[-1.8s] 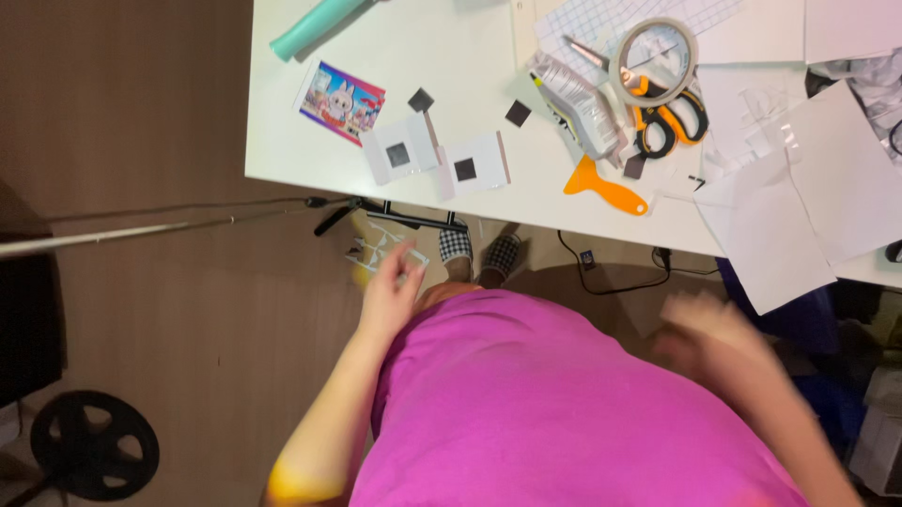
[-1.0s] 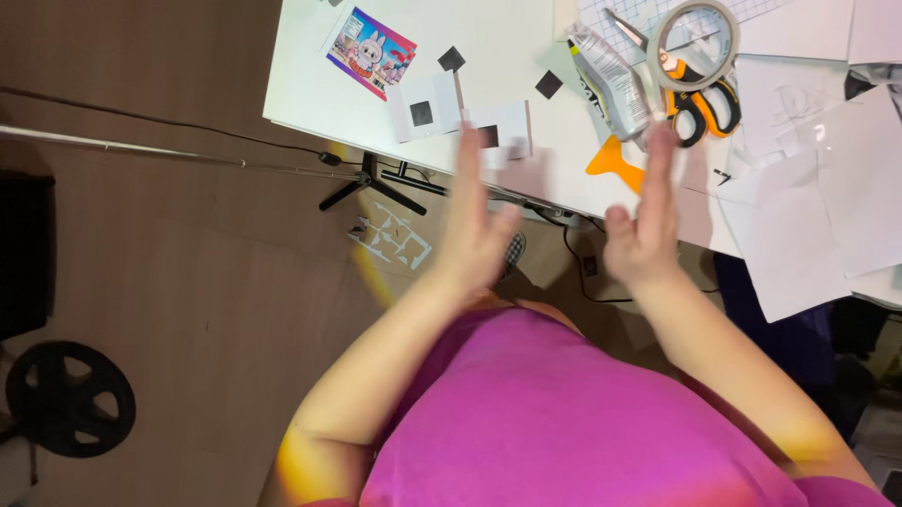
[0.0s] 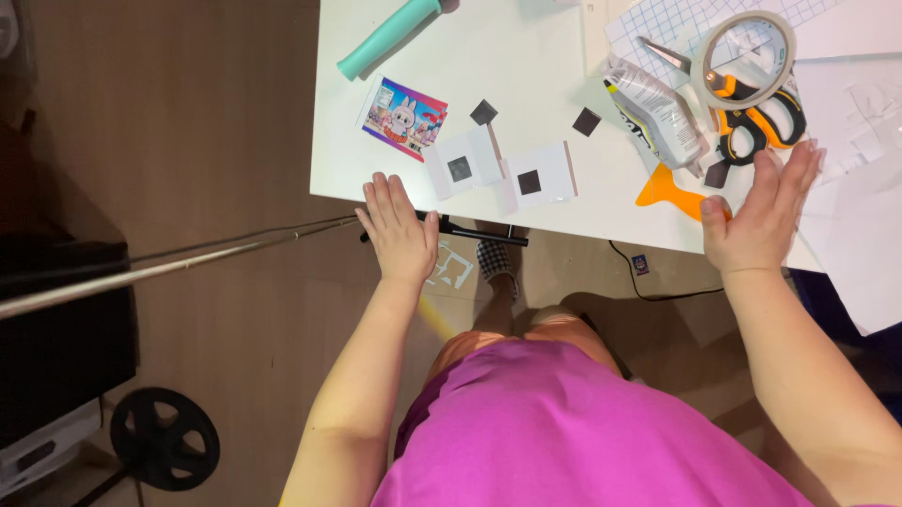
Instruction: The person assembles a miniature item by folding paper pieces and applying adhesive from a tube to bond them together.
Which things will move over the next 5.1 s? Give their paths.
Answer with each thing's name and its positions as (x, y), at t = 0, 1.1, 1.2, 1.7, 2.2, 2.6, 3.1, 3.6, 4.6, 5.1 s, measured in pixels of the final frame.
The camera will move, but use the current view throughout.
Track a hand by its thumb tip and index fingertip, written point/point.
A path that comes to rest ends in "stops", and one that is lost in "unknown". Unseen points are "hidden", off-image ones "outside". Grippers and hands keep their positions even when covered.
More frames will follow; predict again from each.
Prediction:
small printed paper wrapper: (537, 179) (537, 179) (537, 179) (537, 179) (537, 179) (537, 179) (537, 179) (555, 200) (562, 186) (561, 185)
left hand: (430, 209)/(391, 178) (432, 209)/(392, 177) (432, 210)/(392, 177) (433, 207)/(392, 175) (431, 212)/(391, 182) (425, 218)/(386, 188) (429, 216)/(393, 187) (433, 215)/(396, 186) (569, 253)/(556, 213) (568, 242)/(556, 211)
right hand: (714, 197)/(763, 152) (719, 195)/(772, 151) (721, 195)/(773, 151) (722, 186)/(775, 143) (733, 195)/(781, 157) (724, 218)/(765, 184) (578, 175)/(561, 177) (572, 234)/(579, 225) (567, 202)/(562, 197) (570, 204)/(563, 202)

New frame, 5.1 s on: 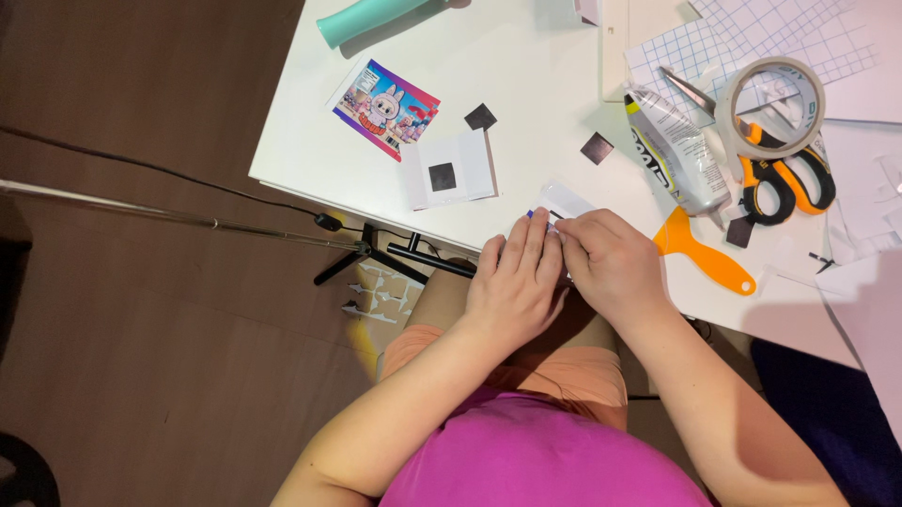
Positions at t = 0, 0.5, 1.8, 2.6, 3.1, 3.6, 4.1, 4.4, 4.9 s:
small printed paper wrapper: (558, 214) (535, 209) (537, 217) (534, 209) (532, 207) (541, 210) (543, 213) (542, 210) (535, 214)
left hand: (563, 278)/(555, 232) (524, 275)/(525, 225) (497, 278)/(538, 249) (523, 274)/(545, 251) (522, 276)/(543, 253) (588, 292)/(574, 248) (610, 300)/(604, 258) (596, 299)/(586, 256) (537, 277)/(529, 233)
right hand: (570, 231)/(561, 228) (545, 229)/(544, 221) (566, 240)/(562, 232) (570, 234)/(579, 234) (565, 226)/(569, 225) (740, 75)/(738, 55) (574, 187)/(587, 179) (576, 207)/(575, 181) (572, 204)/(561, 192)

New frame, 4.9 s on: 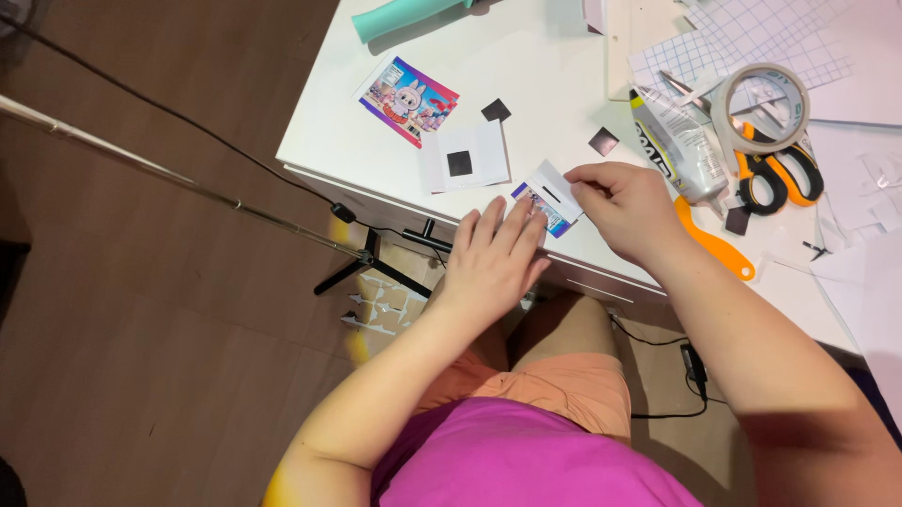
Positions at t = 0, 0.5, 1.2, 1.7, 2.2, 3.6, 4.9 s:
left hand: (548, 258)/(541, 214) (552, 248)/(540, 213) (547, 221)/(543, 198) (547, 221)/(544, 195) (549, 220)/(547, 192) stops
right hand: (581, 191)/(570, 180) (575, 195)/(564, 182) (565, 201)/(558, 178) (563, 200)/(556, 178) (559, 208)/(558, 178) (562, 206)/(546, 178) (566, 207)/(551, 176)

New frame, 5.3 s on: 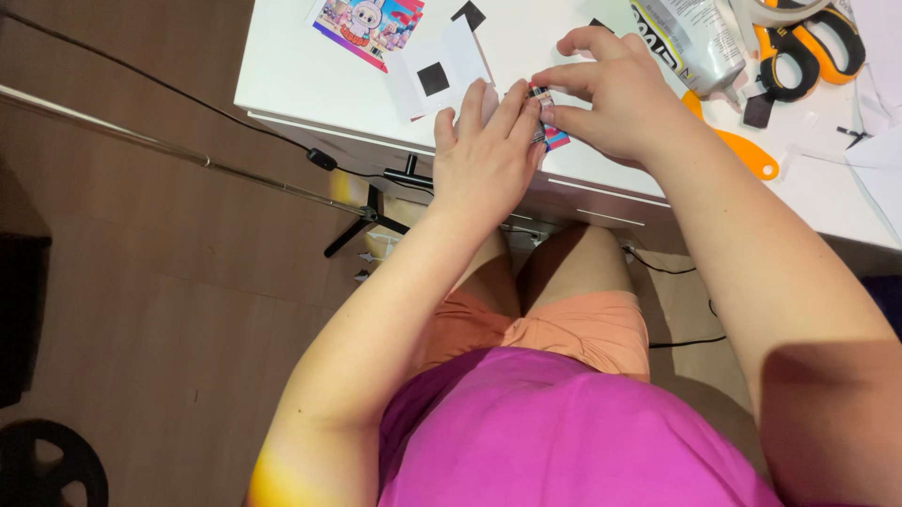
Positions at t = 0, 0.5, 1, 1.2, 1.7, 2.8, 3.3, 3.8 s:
right hand: (544, 113)/(536, 86) (554, 142)/(535, 87) (545, 118)/(536, 81) (546, 134)/(538, 82) (546, 139)/(552, 84) (571, 154)/(563, 134) (554, 136)/(549, 122) (557, 144)/(550, 119)

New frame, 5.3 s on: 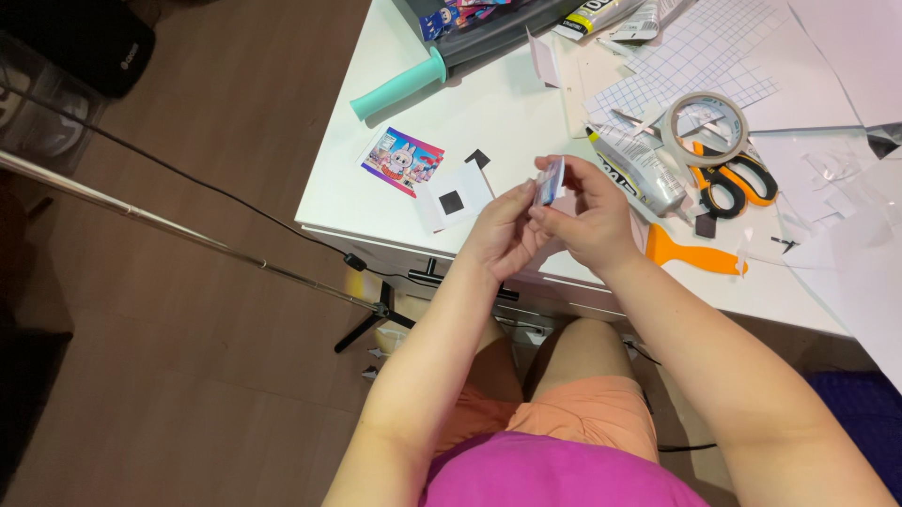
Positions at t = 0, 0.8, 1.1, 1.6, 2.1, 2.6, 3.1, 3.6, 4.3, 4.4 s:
small printed paper wrapper: (550, 182) (550, 207) (557, 206) (554, 209) (556, 210) (559, 215) (574, 232) (549, 243) (542, 252) (540, 252)
left hand: (534, 183)/(541, 188) (537, 191)/(543, 193) (537, 195)/(543, 195) (532, 192)/(540, 194) (536, 195)/(546, 197) (541, 193)/(549, 204) (552, 207)/(548, 219) (550, 210)/(544, 217) (538, 222)/(540, 227) (540, 223)/(542, 227)
right hand: (528, 216)/(548, 163) (526, 215)/(545, 187) (522, 223)/(547, 182) (525, 226)/(548, 187) (530, 220)/(557, 197) (534, 216)/(563, 201) (612, 229)/(581, 196) (558, 223)/(563, 200) (550, 223)/(552, 217) (552, 222)/(552, 220)

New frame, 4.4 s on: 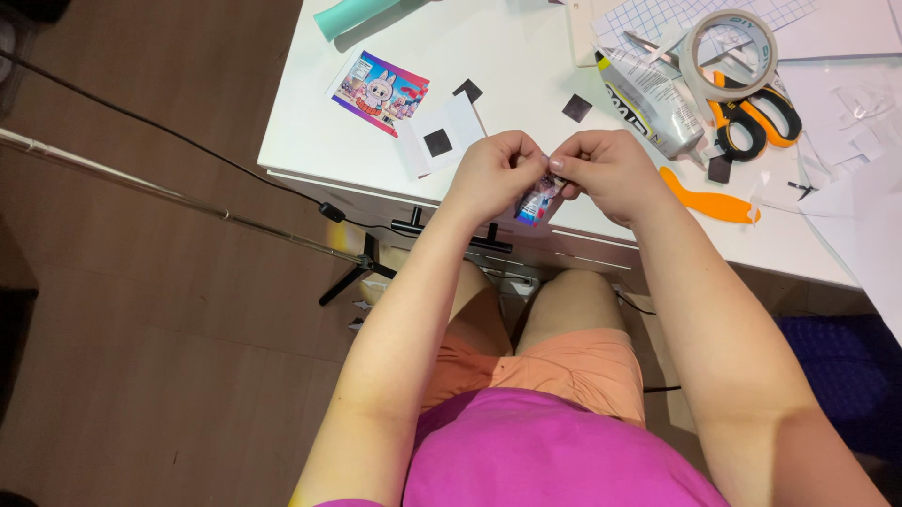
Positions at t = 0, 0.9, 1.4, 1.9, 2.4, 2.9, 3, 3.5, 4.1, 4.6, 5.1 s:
small printed paper wrapper: (538, 199) (573, 152) (569, 172) (576, 173) (579, 195) (529, 176) (535, 177) stops
small black square: (576, 107) (576, 107) (576, 107) (576, 107) (576, 107) (572, 110) (572, 109) (567, 110) (565, 217) (543, 224) (540, 217)
roll of tape: (729, 55) (729, 55) (729, 55) (729, 55) (729, 55) (729, 55) (729, 55) (729, 55) (729, 55) (725, 51) (707, 63)
left hand: (540, 165)/(542, 170) (547, 134)/(551, 138) (554, 142)/(566, 142) (558, 143)/(570, 142) (547, 178)/(545, 170) (504, 185)/(497, 161) (511, 185)/(500, 162) (506, 200)/(502, 182) (555, 221)/(556, 215) (532, 229)/(534, 230) (531, 226)/(534, 221)
right hand: (552, 165)/(552, 163) (563, 189)/(584, 117) (546, 177)/(571, 142) (548, 176)/(575, 146) (556, 216)/(594, 153) (570, 128)/(572, 99) (573, 124)/(573, 94) (581, 118)/(570, 93) (581, 218)/(575, 197) (709, 74)/(706, 73) (705, 48)/(713, 49)

